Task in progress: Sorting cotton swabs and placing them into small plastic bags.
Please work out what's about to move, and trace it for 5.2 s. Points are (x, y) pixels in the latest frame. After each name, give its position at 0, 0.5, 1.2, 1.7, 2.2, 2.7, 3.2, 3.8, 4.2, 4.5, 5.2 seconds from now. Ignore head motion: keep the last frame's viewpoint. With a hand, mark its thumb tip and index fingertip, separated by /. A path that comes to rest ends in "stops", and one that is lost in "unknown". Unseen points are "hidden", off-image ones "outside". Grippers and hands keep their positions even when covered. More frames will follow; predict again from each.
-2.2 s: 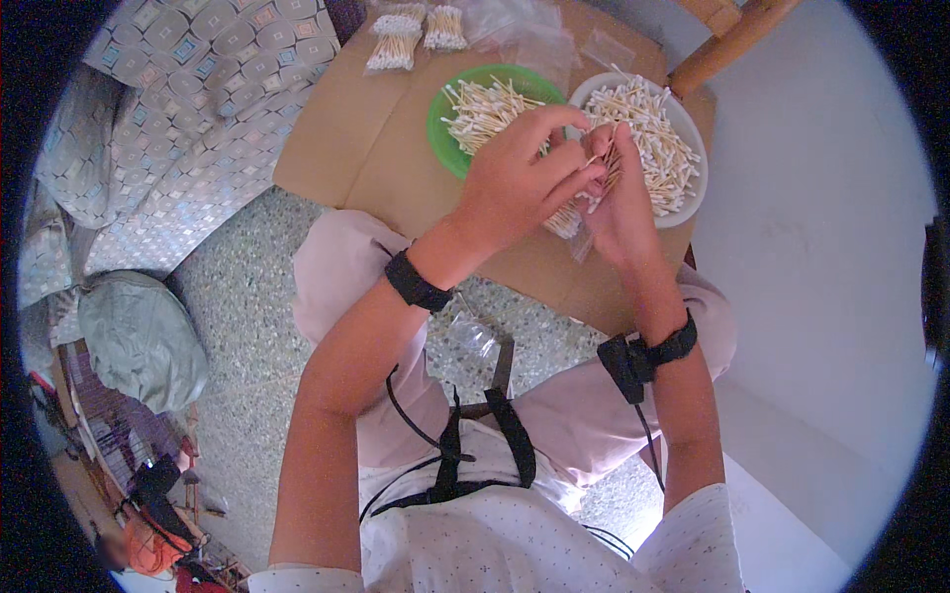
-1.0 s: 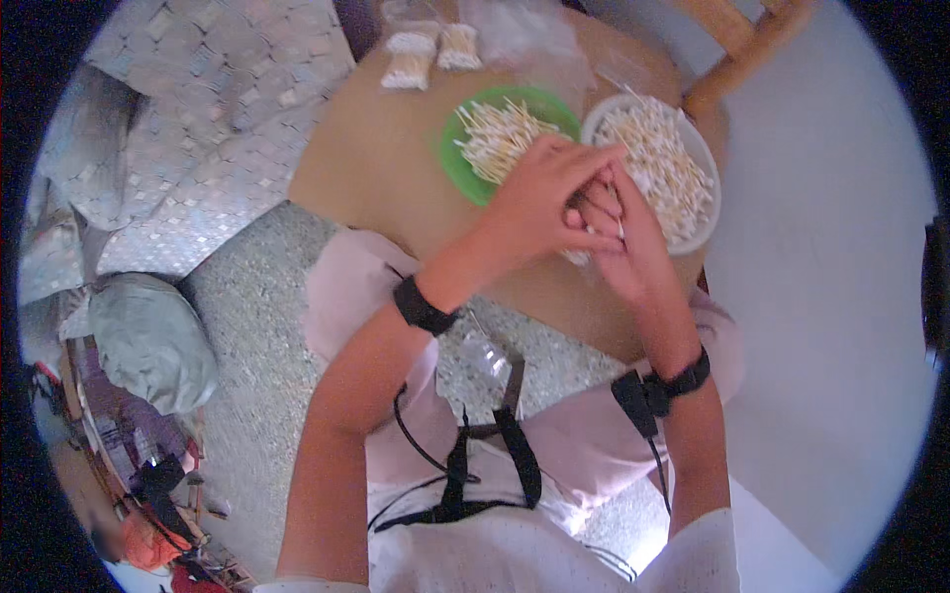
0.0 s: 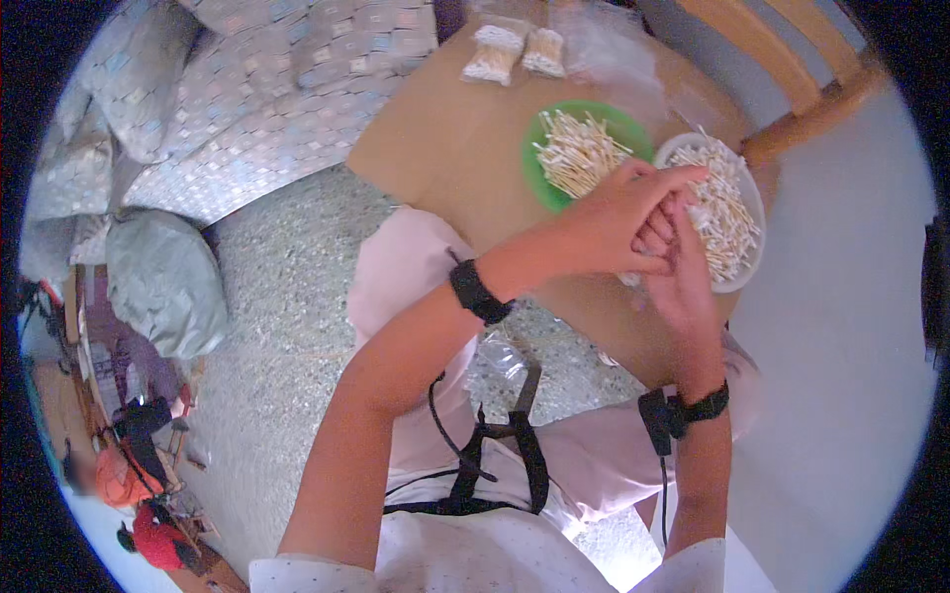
bundle of cotton swabs: (667, 225) (672, 220) (671, 210) (651, 238) (645, 225) (655, 229) (654, 231) (673, 237) (660, 235) (664, 225) (708, 234)
left hand: (667, 282)/(701, 175) (651, 260)/(695, 171) (661, 269)/(688, 184) (666, 228)/(670, 221) (647, 181)/(652, 180) (652, 186)/(652, 169) (654, 202)/(658, 187) (650, 279)/(702, 199) (656, 276)/(704, 188) (671, 269)/(706, 182) outside
right hand: (679, 194)/(666, 201) (682, 190)/(661, 207) (695, 184)/(655, 207) (605, 227)/(600, 243) (631, 200)/(624, 219) (680, 189)/(638, 218) (687, 188)/(639, 218) (715, 195)/(653, 209) (692, 189)/(637, 208) (684, 176)/(654, 213) (682, 221)/(681, 248)

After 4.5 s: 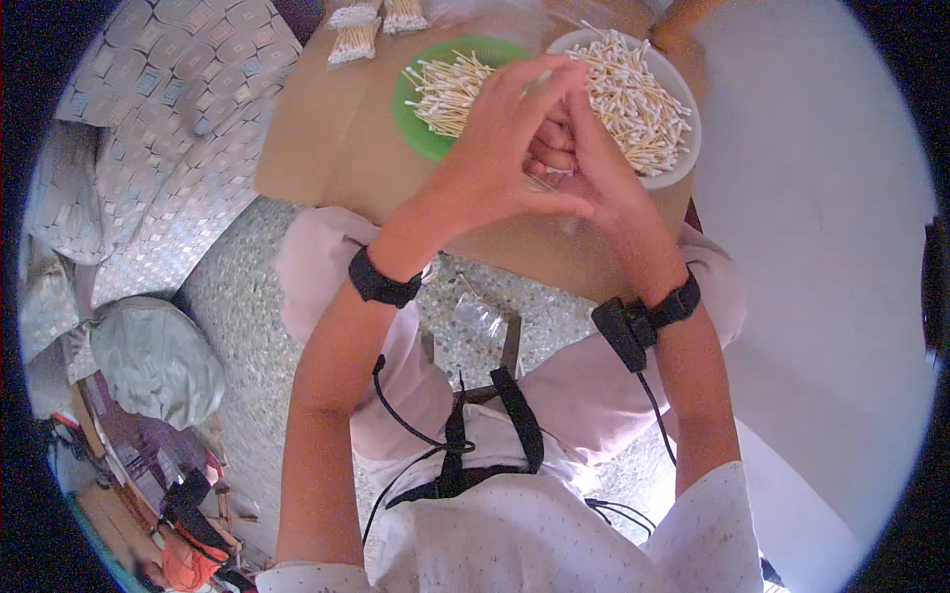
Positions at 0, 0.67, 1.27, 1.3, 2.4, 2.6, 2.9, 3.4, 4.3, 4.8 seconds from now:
bundle of cotton swabs: (563, 136) (617, 130) hidden hidden (682, 155) (667, 158) (647, 143) (651, 143) (660, 143) (621, 148)
left hand: (587, 179)/(586, 74) outside outside outside (540, 218)/(549, 212) (541, 197)/(552, 194) (545, 208)/(553, 204) (553, 259)/(558, 258) (563, 212)/(572, 172) (563, 175)/(559, 174)
right hand: (572, 79)/(553, 128) (579, 125)/(591, 155) outside outside (655, 174)/(666, 158) (652, 170)/(665, 152) (625, 156)/(637, 142) (611, 140)/(623, 129) (643, 141)/(660, 146) (585, 146)/(593, 134)

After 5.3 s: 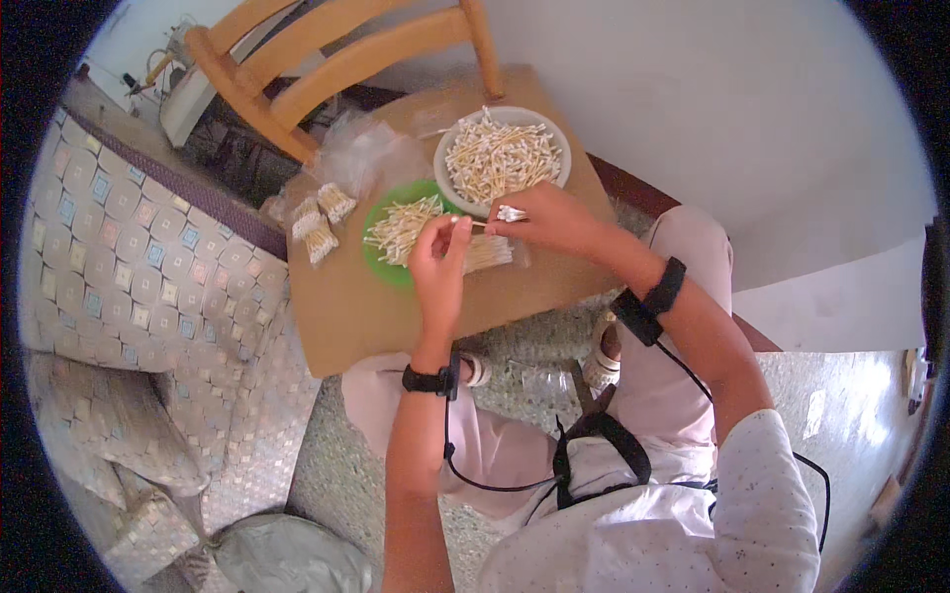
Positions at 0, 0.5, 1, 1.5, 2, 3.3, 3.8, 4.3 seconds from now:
bundle of cotton swabs: (511, 215) (520, 177) (496, 214) (541, 157) (548, 165) (520, 210) stops
small clear bag of cotton swabs: (490, 252) (490, 252) (490, 252) (490, 252) (503, 249) (513, 261) stops
single cotton swab: (472, 222) (484, 201) hidden hidden hidden hidden hidden hidden
left hand: (466, 223)/(464, 224) (475, 224)/(477, 209) (493, 238)/(483, 234) (518, 276)/(519, 229) (515, 258)/(505, 232) (502, 229)/(501, 211) (494, 226)/(505, 219) (485, 224)/(502, 221)
right hand: (496, 232)/(501, 226) (491, 199)/(491, 196) (475, 226)/(474, 232) (527, 132)/(521, 168) (535, 130)/(537, 167) (513, 161)/(481, 205) (512, 161)/(497, 211) (493, 189)/(467, 210)

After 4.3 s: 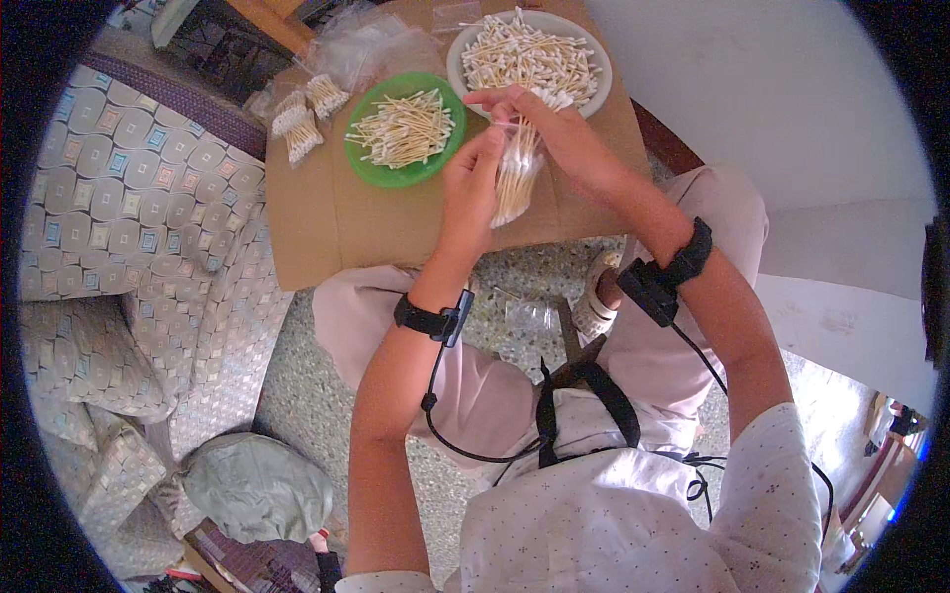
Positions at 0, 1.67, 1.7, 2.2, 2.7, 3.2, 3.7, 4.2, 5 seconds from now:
bundle of cotton swabs: (537, 122) (528, 125) (526, 126) (532, 118) (527, 117) (515, 124) (518, 128) (504, 147) hidden
small clear bag of cotton swabs: (514, 176) (505, 179) (503, 180) (496, 170) (492, 169) (490, 165) (496, 164) (482, 162) (480, 156)
left hand: (494, 132)/(513, 133) (491, 129)/(510, 133) (490, 128)/(510, 132) (485, 122)/(507, 129) (480, 120)/(500, 126) (479, 119)/(497, 126) (495, 125)/(499, 123) (507, 143)/(502, 124) (501, 158)/(482, 132)
right hand: (512, 93)/(476, 114) (497, 113)/(466, 86) (496, 113)/(464, 87) (502, 96)/(472, 107) (503, 106)/(496, 112) (527, 84)/(490, 110) (519, 95)/(492, 92) (498, 115)/(475, 66) (502, 127)/(472, 101)

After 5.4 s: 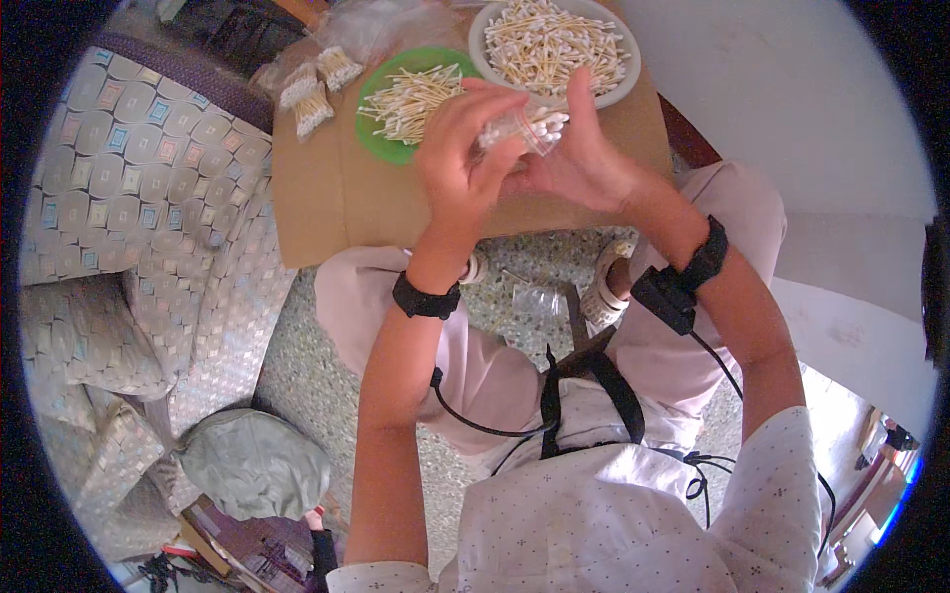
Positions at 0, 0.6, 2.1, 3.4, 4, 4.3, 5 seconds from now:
small clear bag of cotton swabs: (522, 132) (505, 110) (493, 98) (512, 107) (525, 117) (522, 123) (515, 123)
left hand: (534, 141)/(511, 100) (529, 115)/(471, 60) (495, 98)/(487, 65) (494, 102)/(460, 58) (499, 112)/(507, 89) (514, 115)/(517, 93) (503, 124)/(514, 95)
right hand: (581, 63)/(465, 88) (535, 81)/(487, 82) (509, 95)/(485, 66) (508, 139)/(519, 82) (503, 127)/(508, 101) (504, 121)/(513, 100) (503, 147)/(512, 96)

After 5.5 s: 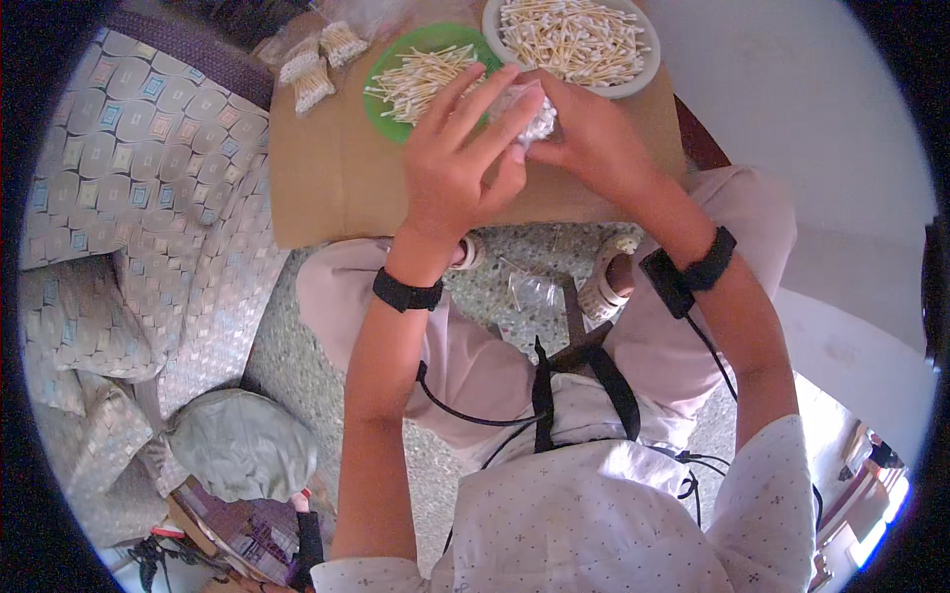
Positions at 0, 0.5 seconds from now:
left hand: (509, 139)/(535, 98) (483, 180)/(485, 149)

